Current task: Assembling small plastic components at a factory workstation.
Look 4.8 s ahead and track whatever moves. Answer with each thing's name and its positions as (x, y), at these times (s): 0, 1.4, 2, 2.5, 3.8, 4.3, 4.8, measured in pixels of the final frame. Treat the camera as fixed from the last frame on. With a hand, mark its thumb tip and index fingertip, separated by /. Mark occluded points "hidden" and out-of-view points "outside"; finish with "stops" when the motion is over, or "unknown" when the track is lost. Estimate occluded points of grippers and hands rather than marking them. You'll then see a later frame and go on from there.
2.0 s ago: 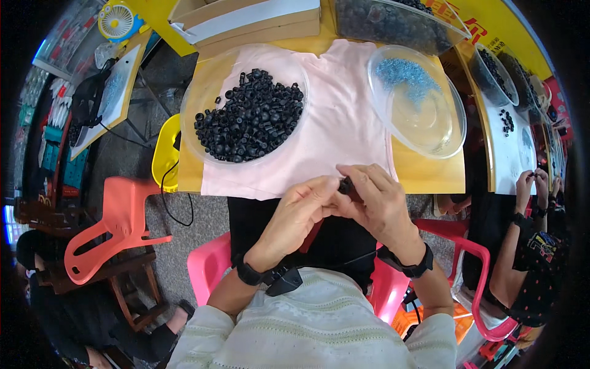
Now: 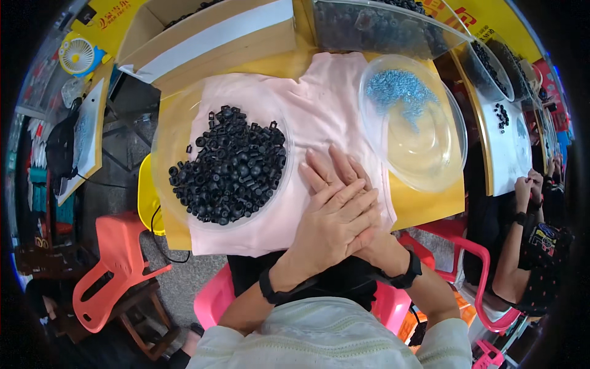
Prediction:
round black plastic shell: hidden hidden hidden hidden (304, 241) (315, 244) (316, 234)
small metal spring: hidden hidden hidden hidden (336, 246) (330, 252) (322, 241)
left hand: (374, 232)/(375, 209) (187, 176)/(173, 163) (215, 169)/(206, 150) (237, 182)/(234, 165) (290, 249)/(302, 222) (305, 255)/(309, 235) (307, 246)/(309, 226)
right hand: (314, 209)/(310, 180) (379, 5)/(402, 11) (448, 107)/(449, 100) (445, 162)/(454, 156) (345, 252)/(344, 238) (340, 255)/(339, 245) (332, 249)/(330, 236)

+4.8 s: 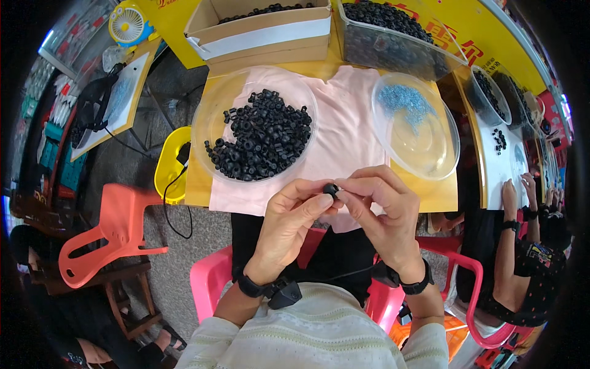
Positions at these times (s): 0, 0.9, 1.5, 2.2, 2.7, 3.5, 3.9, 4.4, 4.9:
round black plastic shell: (330, 190) (316, 184) (314, 187) (332, 206) (331, 208) (344, 214) (343, 215) (355, 195) (347, 197)
small metal spring: (336, 189) (319, 185) (317, 186) hidden hidden hidden hidden hidden hidden
small black plastic plunger: hidden hidden (333, 152) (341, 201) (337, 202) (347, 205) (348, 208) (357, 191) (348, 190)
left hand: (321, 200)/(325, 183) (310, 192)/(314, 177) (307, 195)/(311, 179) (325, 218)/(328, 197) (321, 217)/(325, 200) (328, 212)/(336, 210) (327, 214)/(338, 209) (345, 196)/(352, 191) (336, 191)/(338, 188)
right hand: (343, 200)/(344, 183) (308, 112)/(303, 112) (337, 159)/(335, 146) (349, 205)/(346, 192) (341, 211)/(348, 197) (349, 223)/(356, 203) (347, 222)/(355, 205) (359, 206)/(370, 195) (349, 211)/(361, 194)

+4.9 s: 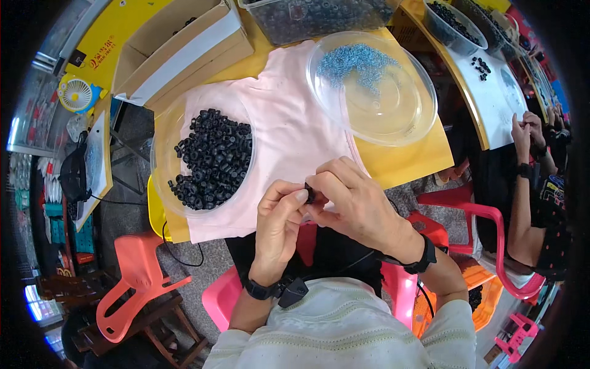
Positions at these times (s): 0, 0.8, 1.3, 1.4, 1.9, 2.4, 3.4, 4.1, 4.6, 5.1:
round black plastic shell: (309, 196) (317, 197) (322, 193) (323, 193) (326, 192) (318, 193) (334, 69) hidden hidden hidden
small black plastic plunger: (309, 188) (317, 186) (323, 184) (324, 186) hidden hidden hidden hidden hidden hidden
left hand: (296, 192)/(298, 188) (305, 194)/(308, 188) (303, 194)/(315, 191) (305, 195)/(314, 192) (315, 193)/(320, 190) (307, 196)/(310, 193) (253, 205)/(276, 196) (207, 181)/(199, 168) (230, 188)/(222, 171) (290, 197)/(285, 184)
right hand: (317, 209)/(320, 190) (321, 209)/(314, 177) (329, 205)/(321, 170) (329, 206)/(321, 171) (328, 201)/(326, 174) (321, 204)/(317, 177) (338, 83)/(321, 57) (381, 39)/(379, 37) (383, 100)/(388, 96) (372, 120)/(375, 114)

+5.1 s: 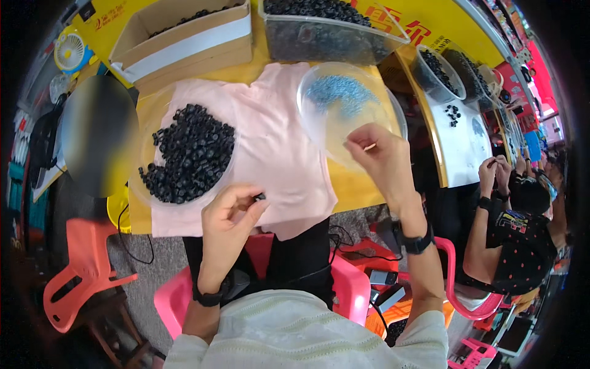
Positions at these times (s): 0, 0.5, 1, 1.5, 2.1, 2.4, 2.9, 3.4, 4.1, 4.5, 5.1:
round black plastic shell: (260, 196) (255, 208) (252, 217) (265, 220) (267, 225) (245, 216) (250, 212) (247, 217) (228, 213) (219, 205) (215, 199)
small metal spring: hidden (282, 195) (282, 200) (282, 208) (270, 223) (263, 219) (251, 212) hidden hidden hidden hidden
left hand: (262, 205)/(259, 191) (254, 215)/(254, 201) (243, 220)/(251, 206) (258, 228)/(262, 214) (263, 237)/(263, 218) (240, 223)/(246, 209) (242, 216)/(248, 207) (241, 221)/(247, 209) (226, 215)/(229, 206) (215, 204)/(218, 193) (212, 198)/(216, 187)
right hand: (350, 147)/(354, 142) (300, 198)/(299, 188) (294, 199)/(291, 190) (292, 210)/(287, 200) (279, 230)/(273, 218) (258, 232)/(245, 214) (233, 139)/(229, 132) (224, 113)/(227, 112) (202, 117)/(205, 115) (200, 123)/(208, 118) (263, 174)/(266, 171)

